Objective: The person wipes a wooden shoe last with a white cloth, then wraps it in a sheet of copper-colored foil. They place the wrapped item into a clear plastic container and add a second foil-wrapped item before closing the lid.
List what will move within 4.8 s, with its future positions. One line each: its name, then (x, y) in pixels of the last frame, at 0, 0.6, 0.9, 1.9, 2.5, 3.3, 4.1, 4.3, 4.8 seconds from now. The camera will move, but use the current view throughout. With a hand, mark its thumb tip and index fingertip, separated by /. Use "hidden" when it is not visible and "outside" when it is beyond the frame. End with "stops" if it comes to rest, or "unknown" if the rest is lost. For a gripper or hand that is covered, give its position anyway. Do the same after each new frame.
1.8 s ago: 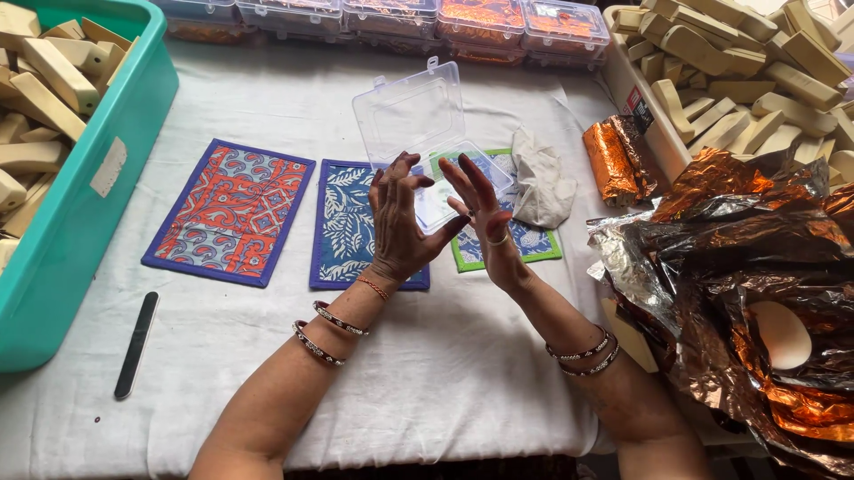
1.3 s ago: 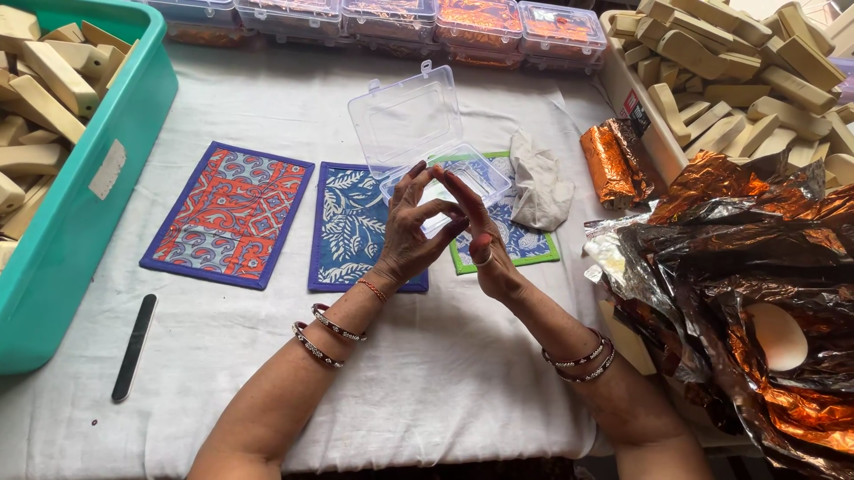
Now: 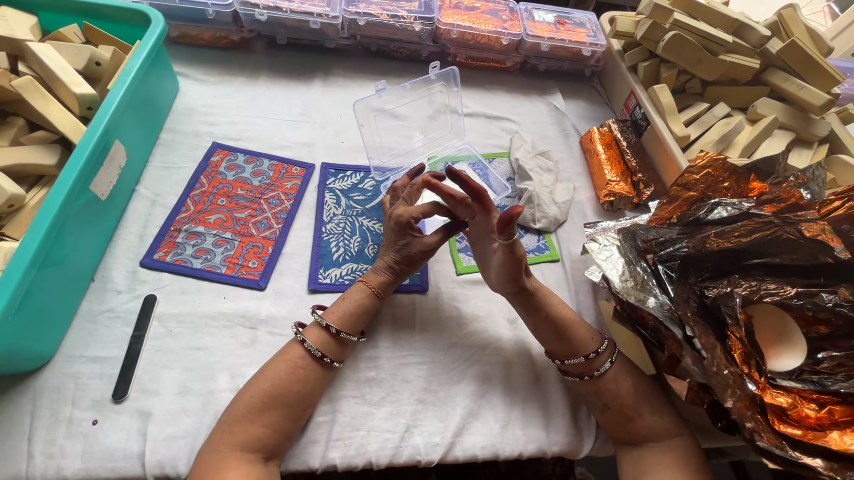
clear plastic hinged container: (430, 152) (422, 151) (422, 157) (459, 163) (456, 164) stops
bright orange foil-wrapped bundle: (606, 167) (606, 167) (606, 167) (606, 167) (606, 167) (581, 165) (442, 205) (443, 208) (449, 212)
left hand: (465, 229)/(459, 211) (464, 228)/(472, 220) (435, 210)/(435, 196) (423, 206)/(414, 171) (417, 202)/(408, 172) (416, 199)/(409, 174) (423, 208)/(416, 180) (424, 205)/(420, 193) (428, 206)/(419, 196)
right hand: (518, 210)/(445, 172) (489, 236)/(447, 181) (471, 209)/(469, 183) (591, 178)/(629, 150) (596, 178)/(651, 164) (600, 178)/(615, 175) (493, 173)/(486, 179) (491, 177)/(482, 184) (479, 189)/(488, 191)

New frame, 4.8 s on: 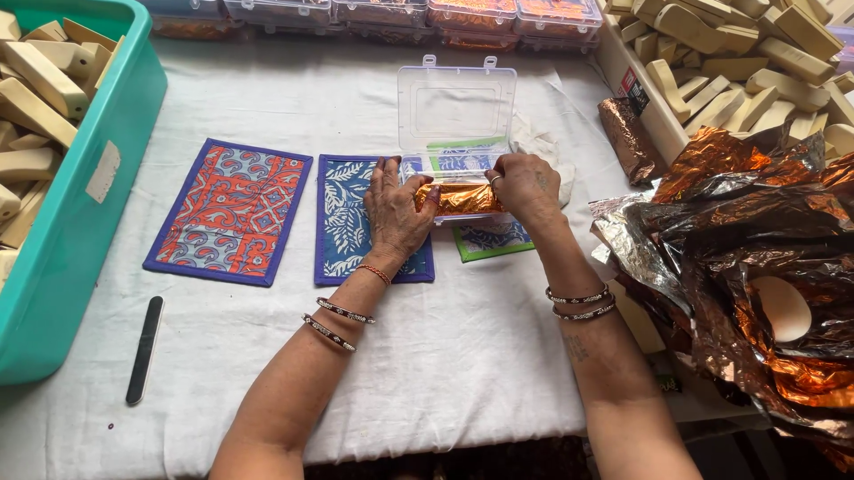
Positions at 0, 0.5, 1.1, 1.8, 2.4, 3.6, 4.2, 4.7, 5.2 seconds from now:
dark brown foil-wrapped bundle: (630, 139) (630, 139) (617, 134) (612, 139) (492, 136) (457, 188) (461, 173) (458, 166) (473, 171)
left hand: (437, 194)/(427, 185) (419, 172)/(409, 159) (415, 173)/(407, 161) (416, 174)/(407, 161) (425, 176)/(406, 152) (438, 206)/(439, 155) (423, 174)/(420, 154) (425, 167)/(421, 157) (438, 180)/(433, 163)
right hand: (486, 175)/(495, 176) (560, 124)/(560, 132) (613, 157)/(642, 132) (604, 153)/(632, 141) (549, 136)/(529, 127) (511, 169)/(484, 174) (547, 162)/(487, 157) (488, 205)/(485, 170) (508, 172)/(507, 150)

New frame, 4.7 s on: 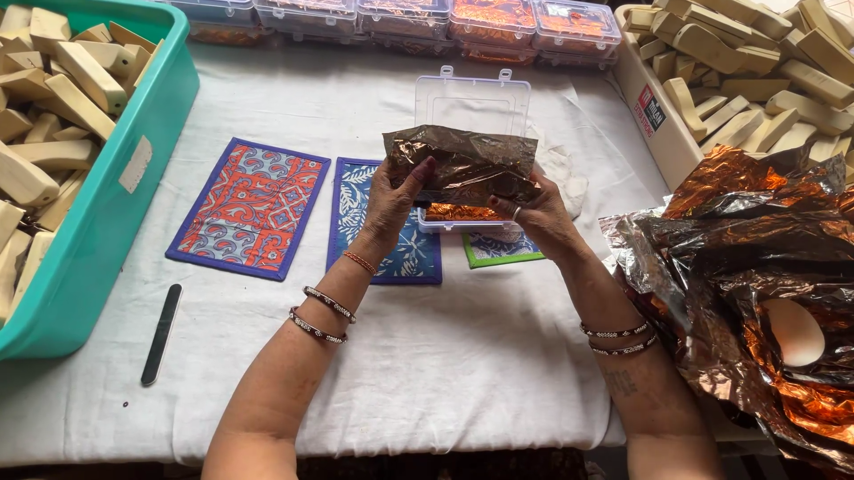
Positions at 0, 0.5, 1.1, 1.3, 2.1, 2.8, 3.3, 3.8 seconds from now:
dark brown foil-wrapped bundle: (462, 164) (477, 171) (485, 164) (486, 167) (478, 183) stops
left hand: (432, 166)/(429, 157) (444, 179)/(440, 163) (414, 173)/(409, 163) (422, 199)/(411, 165) (444, 196)/(448, 179) (450, 200)/(449, 171) (447, 194)/(444, 173) (379, 155)/(396, 144)
right hand: (493, 205)/(492, 172) (514, 173)/(514, 152) (510, 182)/(517, 150) (513, 181)/(522, 151) (500, 193)/(508, 165) (535, 170)/(526, 180) (514, 176)/(520, 175) (575, 162)/(547, 141)

